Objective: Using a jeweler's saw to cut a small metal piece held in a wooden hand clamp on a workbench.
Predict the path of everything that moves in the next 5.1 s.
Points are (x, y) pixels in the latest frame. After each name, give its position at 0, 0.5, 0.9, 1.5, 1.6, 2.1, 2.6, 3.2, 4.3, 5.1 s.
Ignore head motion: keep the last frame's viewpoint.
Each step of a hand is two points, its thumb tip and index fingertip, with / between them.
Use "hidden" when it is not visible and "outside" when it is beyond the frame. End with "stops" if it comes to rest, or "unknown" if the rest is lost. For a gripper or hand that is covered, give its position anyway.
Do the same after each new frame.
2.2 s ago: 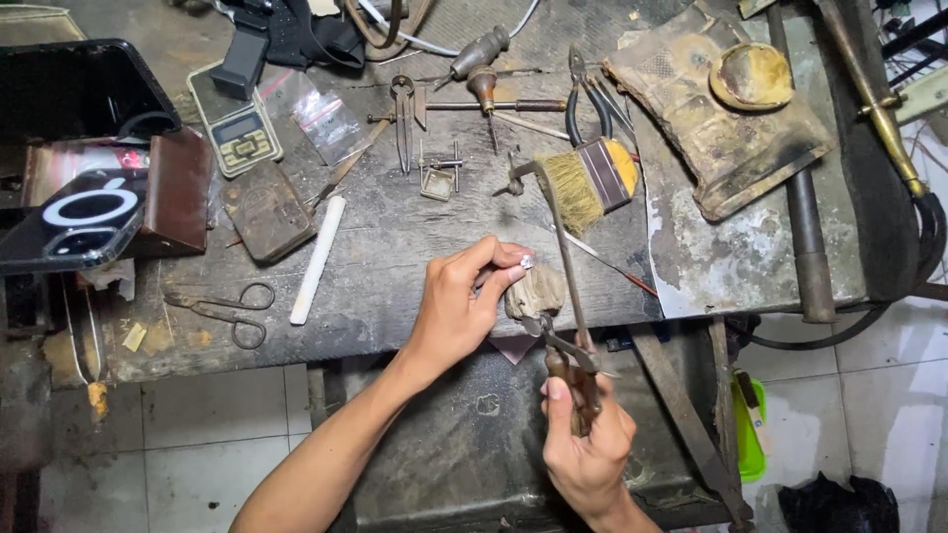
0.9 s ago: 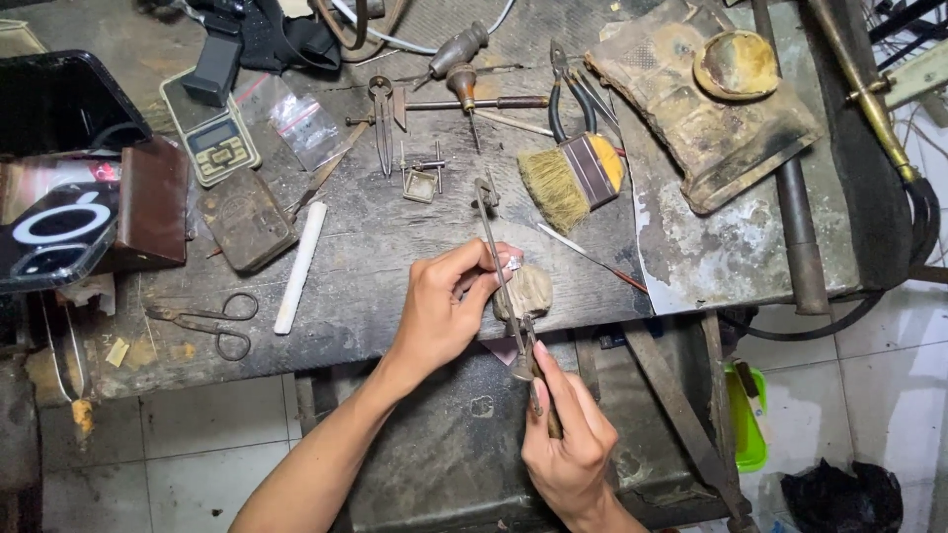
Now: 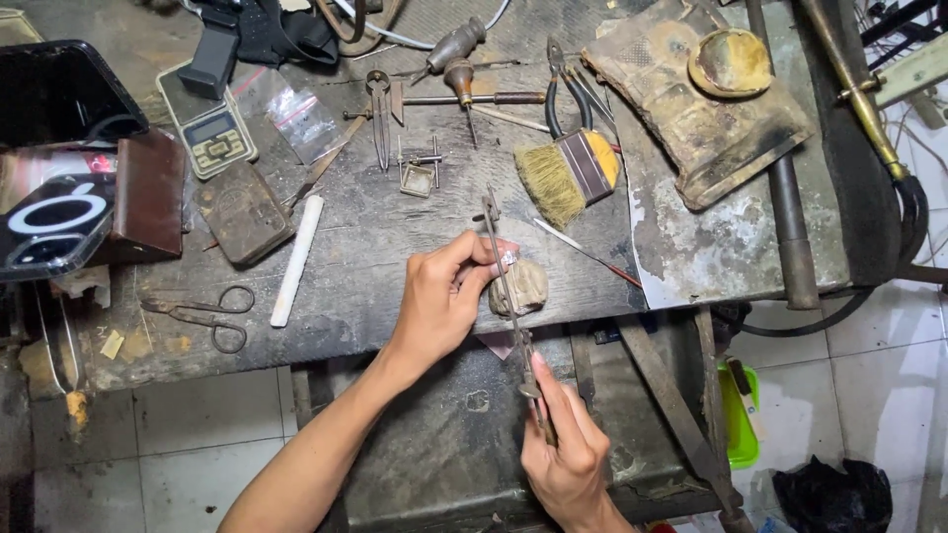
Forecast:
jeweler's saw with wooden handle: (517, 323) (552, 299) (540, 298) (524, 310) (523, 299) (539, 291) (534, 309) (527, 301) (532, 313) (532, 306)
right hand: (538, 395)/(538, 362) (540, 381)/(545, 347) (538, 378)/(539, 351) (535, 386)/(539, 353) (533, 379)/(541, 348) (537, 372)/(538, 340) (536, 387)/(536, 362) (531, 378)/(534, 352) (534, 391)/(529, 380) (531, 384)/(529, 373)

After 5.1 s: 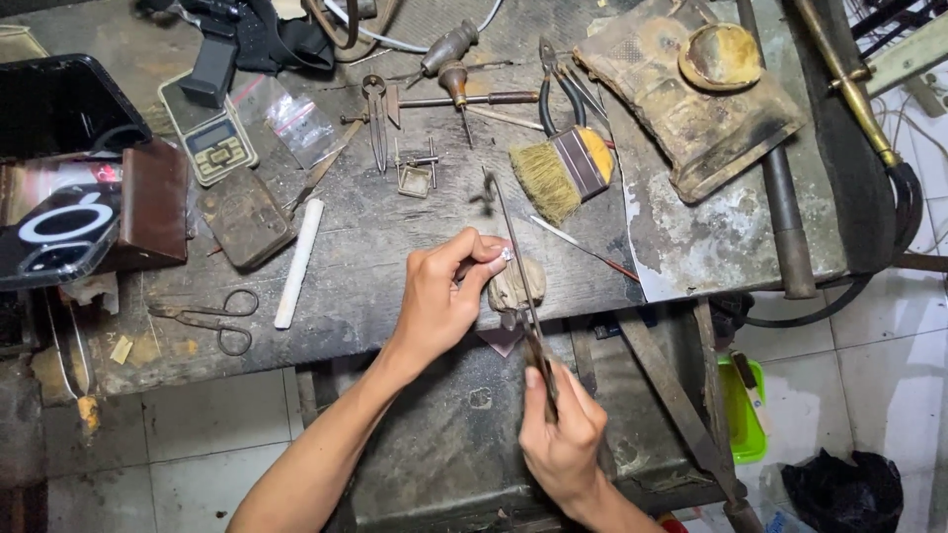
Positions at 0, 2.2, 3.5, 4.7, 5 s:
jeweler's saw with wooden handle: (529, 301) (571, 274) (527, 324) (620, 299) (593, 291)
small silver ring: (507, 253) (495, 255) (481, 259) (491, 250) (507, 257)
white wax candle stick: (299, 264) (299, 264) (460, 352) (294, 248) (294, 248)
left hand: (499, 260)/(492, 269) (499, 263)/(478, 211) (449, 380)/(459, 378) (495, 257)/(498, 238) (510, 265)/(508, 252)
right hand: (530, 378)/(527, 367) outside/(913, 452) (522, 411)/(523, 381) (579, 390)/(609, 348) (554, 390)/(587, 335)

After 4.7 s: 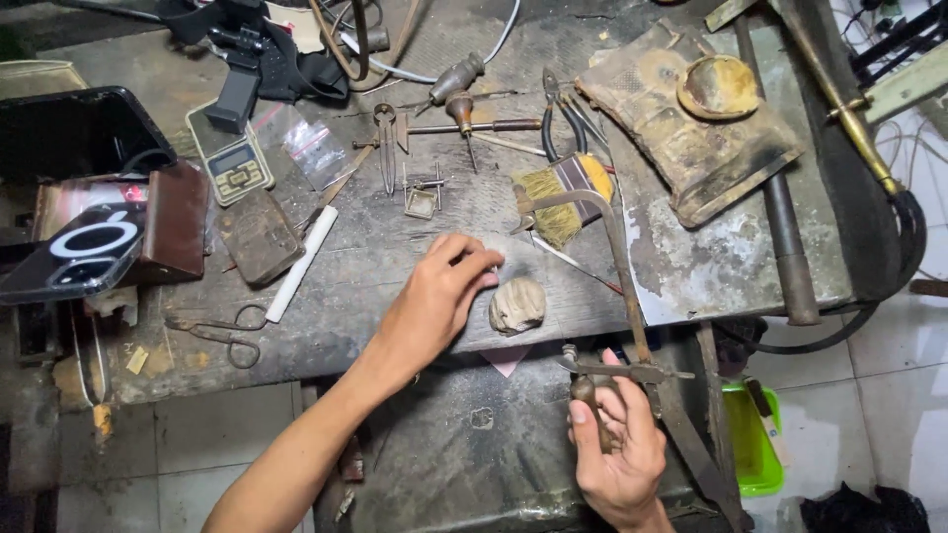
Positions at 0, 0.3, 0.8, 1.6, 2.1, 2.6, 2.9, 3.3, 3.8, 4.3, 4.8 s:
jeweler's saw with wooden handle: (619, 318) (593, 310) (529, 310) (517, 304) (514, 309) (512, 312) (509, 316) (509, 322) (556, 324) (541, 311) (541, 335)
left hand: (497, 275)/(500, 256) (511, 283)/(509, 270) (505, 286)/(502, 280) (508, 290)/(500, 282) (499, 284)/(494, 291) (498, 282)/(489, 291) (493, 281)/(489, 293) (493, 280)/(493, 292) (506, 283)/(498, 286) (502, 280)/(494, 287) (493, 281)/(490, 289)
right hand: (579, 409)/(609, 367) (554, 408)/(588, 354) (538, 386)/(542, 358) (535, 381)/(542, 351) (536, 384)/(536, 356) (536, 388)/(534, 354) (534, 391)/(533, 356) (537, 398)/(536, 363) (545, 406)/(553, 377) (534, 388)/(539, 360) (537, 411)/(543, 385)

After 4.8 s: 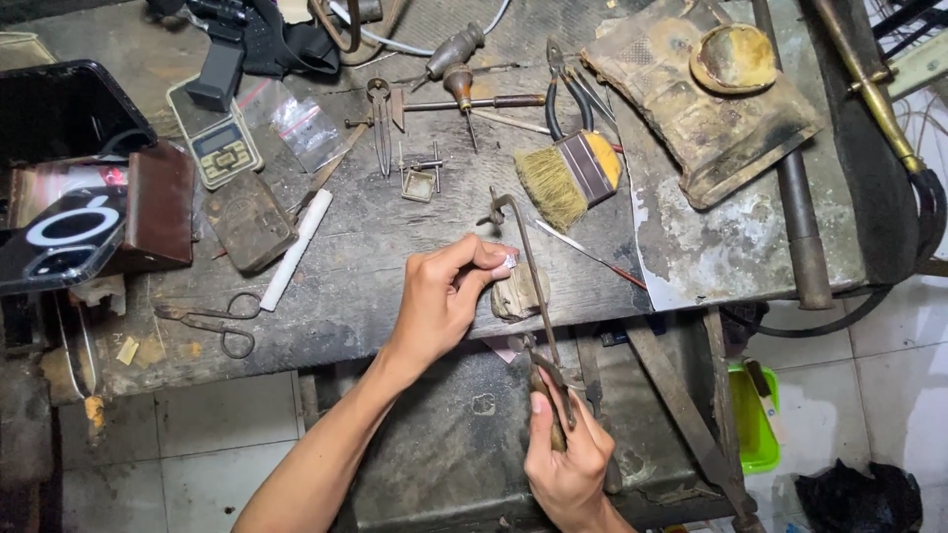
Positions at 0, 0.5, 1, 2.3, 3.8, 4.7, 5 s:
jeweler's saw with wooden handle: (544, 323) (542, 316) (541, 305) (542, 315) (537, 308) (537, 311) (566, 316)

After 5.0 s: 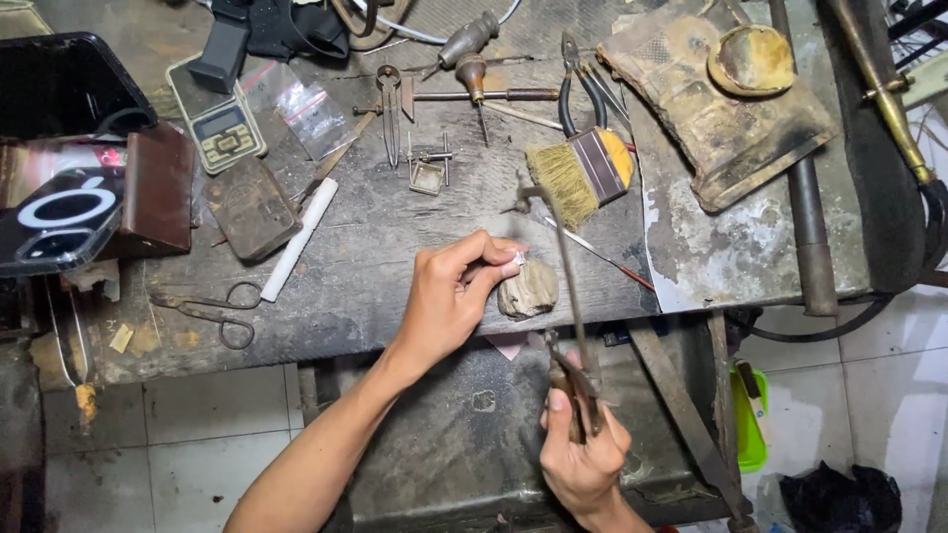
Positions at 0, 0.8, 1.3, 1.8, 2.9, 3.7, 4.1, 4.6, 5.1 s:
jeweler's saw with wooden handle: (572, 314) (591, 310) (550, 308) (535, 298) (534, 299) (535, 303) (538, 309) (538, 303) (536, 299)
right hand: (553, 396)/(565, 371) (554, 387)/(572, 350) (540, 397)/(563, 351) (537, 374)/(541, 350) (539, 373)/(543, 347) (540, 380)/(551, 345) (544, 386)/(552, 352) (541, 380)/(546, 351) (540, 379)/(543, 353)

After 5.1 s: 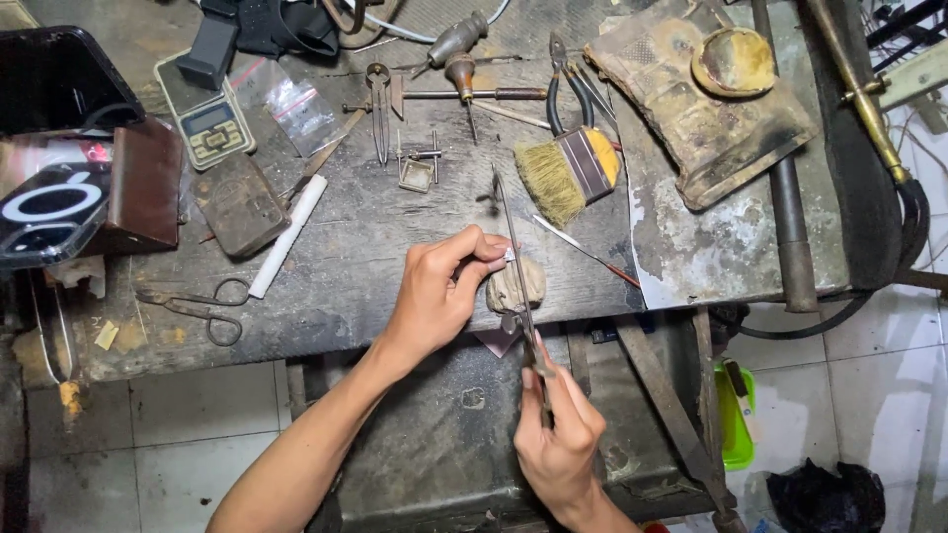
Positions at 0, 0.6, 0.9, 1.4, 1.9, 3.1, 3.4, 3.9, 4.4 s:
jeweler's saw with wooden handle: (524, 296) (523, 300) (523, 303) (532, 307) (545, 322) (538, 307) (534, 295) (527, 292) (515, 317)
right hand: (528, 375)/(531, 349) (527, 376)/(537, 344) (529, 378)/(535, 346) (530, 383)/(527, 368) (541, 401)/(541, 377) (531, 384)/(538, 350) (531, 369)/(524, 365) (529, 367)/(526, 369) (538, 388)/(536, 354)

